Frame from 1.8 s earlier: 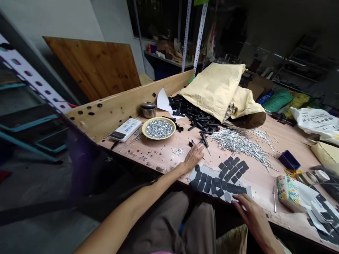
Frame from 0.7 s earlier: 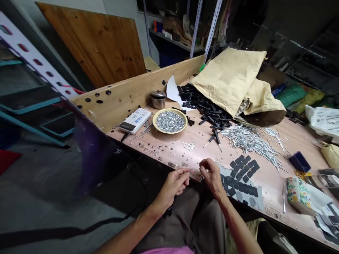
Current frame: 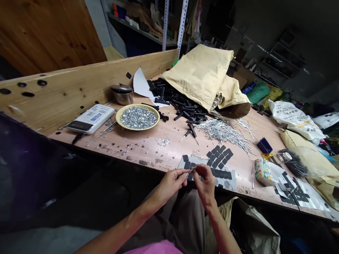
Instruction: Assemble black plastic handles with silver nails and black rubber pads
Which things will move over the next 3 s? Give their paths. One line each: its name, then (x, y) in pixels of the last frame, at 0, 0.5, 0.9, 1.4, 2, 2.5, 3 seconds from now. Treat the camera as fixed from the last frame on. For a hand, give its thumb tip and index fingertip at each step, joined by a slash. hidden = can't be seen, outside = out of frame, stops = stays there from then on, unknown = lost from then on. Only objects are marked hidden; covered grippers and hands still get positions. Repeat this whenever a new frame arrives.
black plastic handle with silver nail: (188, 173) (193, 178) (193, 180) (166, 193) (173, 190) (206, 182) (207, 181)
left hand: (192, 174)/(194, 172) (196, 177)/(198, 176) (198, 179)/(194, 184) (199, 188)/(204, 189) (201, 188)/(207, 190) (209, 182)/(205, 190) (209, 180)/(207, 187)
right hand: (195, 171)/(195, 168) (200, 175)/(197, 170) (199, 178)/(195, 178) (205, 184)/(201, 187) (211, 183)/(207, 188) (213, 183)/(208, 183) (213, 179)/(208, 183)

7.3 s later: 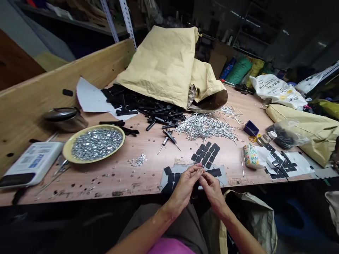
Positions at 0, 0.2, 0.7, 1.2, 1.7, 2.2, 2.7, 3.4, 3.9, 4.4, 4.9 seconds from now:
black plastic handle with silver nail: (198, 181) (199, 190) (207, 176) (213, 167) (217, 161) hidden hidden hidden hidden hidden hidden
black plastic handle with silver nail: (171, 138) (171, 138) (171, 138) (171, 138) (171, 138) (171, 138) (171, 138) (157, 168) (141, 176) (149, 170) (155, 169)
left hand: (203, 170)/(202, 169) (201, 167)/(200, 167) (175, 174)/(175, 164) (175, 173)/(177, 163) (173, 173)/(177, 163) (172, 174)/(178, 166) (164, 150)/(168, 146) (163, 157)/(169, 154) (134, 172)/(140, 168) (137, 167)/(148, 164) (142, 171)/(154, 164)
right hand: (199, 177)/(196, 180) (198, 175)/(195, 181) (225, 152)/(223, 155) (215, 162)/(216, 167) (219, 159)/(219, 163) (234, 173)/(232, 177) (184, 147)/(184, 149) (173, 148)/(175, 154) (152, 157)/(148, 160) (144, 158)/(145, 164) (148, 163)/(148, 166)

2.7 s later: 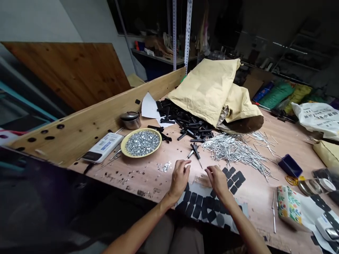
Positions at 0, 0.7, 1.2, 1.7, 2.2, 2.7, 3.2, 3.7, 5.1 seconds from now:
black plastic handle with silver nail: (197, 152) (176, 183) (160, 186) (169, 182) (174, 184) (178, 188) (179, 193) (181, 199) (220, 190)
left hand: (187, 166)/(192, 164) (186, 175)/(192, 174) (158, 183)/(163, 178) (162, 179)/(170, 177) (166, 185)/(176, 179) (168, 194)/(177, 187) (172, 197)/(181, 193) (176, 203)/(183, 207) (213, 192)/(212, 186)
right hand: (206, 169)/(205, 171) (197, 169)/(197, 174) (175, 170)/(171, 171) (169, 171)/(168, 177) (172, 178)/(171, 180) (175, 188)/(176, 190) (179, 193)/(177, 192) (182, 199)/(179, 200) (222, 191)/(219, 192)

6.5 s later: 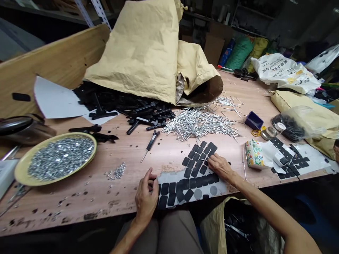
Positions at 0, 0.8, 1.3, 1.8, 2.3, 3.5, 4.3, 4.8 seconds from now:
black plastic handle with silver nail: (153, 140) (153, 139) (145, 191) (120, 194) (96, 227) (145, 193) (156, 197) (165, 195)
left hand: (155, 180)/(153, 168) (150, 151)/(154, 148) (144, 175)/(155, 183) (91, 186)/(117, 184) (98, 188)/(111, 182) (141, 198)/(159, 181) (157, 203)/(162, 199) (162, 205)/(168, 202)
right hand: (207, 163)/(209, 167) (240, 200)/(235, 191) (170, 172)/(152, 171) (134, 179)/(129, 170) (131, 156)/(128, 161) (153, 193)/(142, 196) (157, 196)/(160, 195) (164, 194)/(168, 189)

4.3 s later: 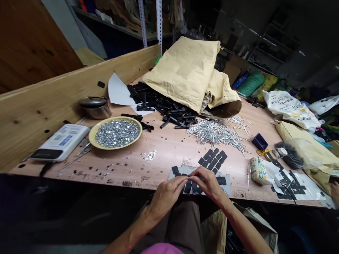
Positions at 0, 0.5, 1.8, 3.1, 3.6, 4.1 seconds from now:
black plastic handle with silver nail: (185, 179) (192, 180) (195, 180) (221, 175) (215, 175) (218, 171)
left hand: (188, 182)/(190, 181) (192, 185)/(194, 184) (196, 183)/(199, 185) (204, 174)/(204, 170) (173, 175)/(176, 167) (173, 174)/(176, 166)
right hand: (190, 177)/(189, 179) (195, 177)/(193, 176) (200, 180)/(196, 178) (217, 171)/(215, 174) (219, 165)/(219, 170) (222, 162)/(220, 167)

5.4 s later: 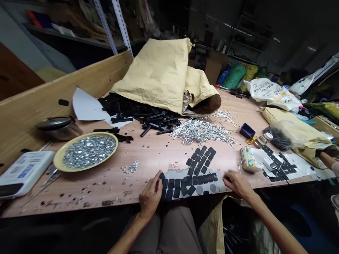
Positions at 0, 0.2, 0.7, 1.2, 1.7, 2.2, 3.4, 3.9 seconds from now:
bunch of black plastic handles: hidden hidden (163, 128) (146, 125) (149, 131) (142, 152) (150, 153) (148, 146)
left hand: (159, 180)/(162, 172) (159, 179)/(162, 171) (154, 171)/(156, 165) (144, 148)/(147, 146) (139, 147)/(149, 149) (153, 149)/(152, 149) (155, 149)/(155, 146) (157, 143)/(157, 142)
right hand: (224, 178)/(224, 182) (232, 182)/(231, 181) (170, 134)/(168, 137) (154, 130)/(150, 129) (157, 139)/(149, 142) (161, 146)/(153, 147) (172, 121)/(170, 122) (162, 140)/(158, 131)

